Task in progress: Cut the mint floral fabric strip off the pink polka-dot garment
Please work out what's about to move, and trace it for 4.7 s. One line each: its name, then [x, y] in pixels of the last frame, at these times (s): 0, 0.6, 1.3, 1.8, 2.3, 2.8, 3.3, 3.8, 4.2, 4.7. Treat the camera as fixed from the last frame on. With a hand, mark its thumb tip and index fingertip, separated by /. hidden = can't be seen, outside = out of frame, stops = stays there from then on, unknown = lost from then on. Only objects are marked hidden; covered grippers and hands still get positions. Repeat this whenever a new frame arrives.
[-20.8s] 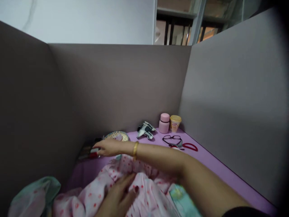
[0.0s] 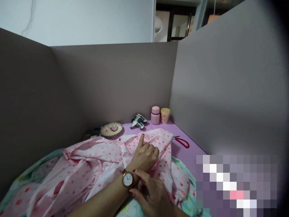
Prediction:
left hand: [154, 151]/[154, 153] [151, 152]/[151, 155] [151, 156]/[151, 158] [151, 154]/[151, 158] [151, 154]/[151, 158] [151, 155]/[151, 158] [151, 155]/[151, 159] [150, 156]/[151, 159] [149, 156]/[150, 159] [147, 155]/[147, 151]
right hand: [132, 190]/[135, 173] [132, 192]/[136, 170] [132, 195]/[133, 174] [131, 194]/[134, 173] [131, 195]/[134, 174] [132, 194]/[135, 180] [131, 196]/[136, 183] [175, 135]/[176, 133] [176, 141]/[176, 138] [176, 139]/[176, 136]

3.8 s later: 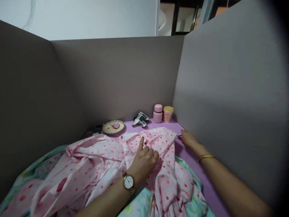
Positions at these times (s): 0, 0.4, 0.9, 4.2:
pink polka-dot garment with mint floral strip: [106, 168] [105, 167] [107, 163] [123, 161]
red-handled scissors: [180, 137] [179, 138] [180, 138] [177, 119]
left hand: [153, 155]/[154, 158] [152, 155]/[152, 158] [150, 154]/[150, 150] [112, 155]/[111, 142]
right hand: [178, 134]/[179, 132] [179, 140]/[179, 137] [179, 138]/[179, 135] [188, 126]/[187, 123]

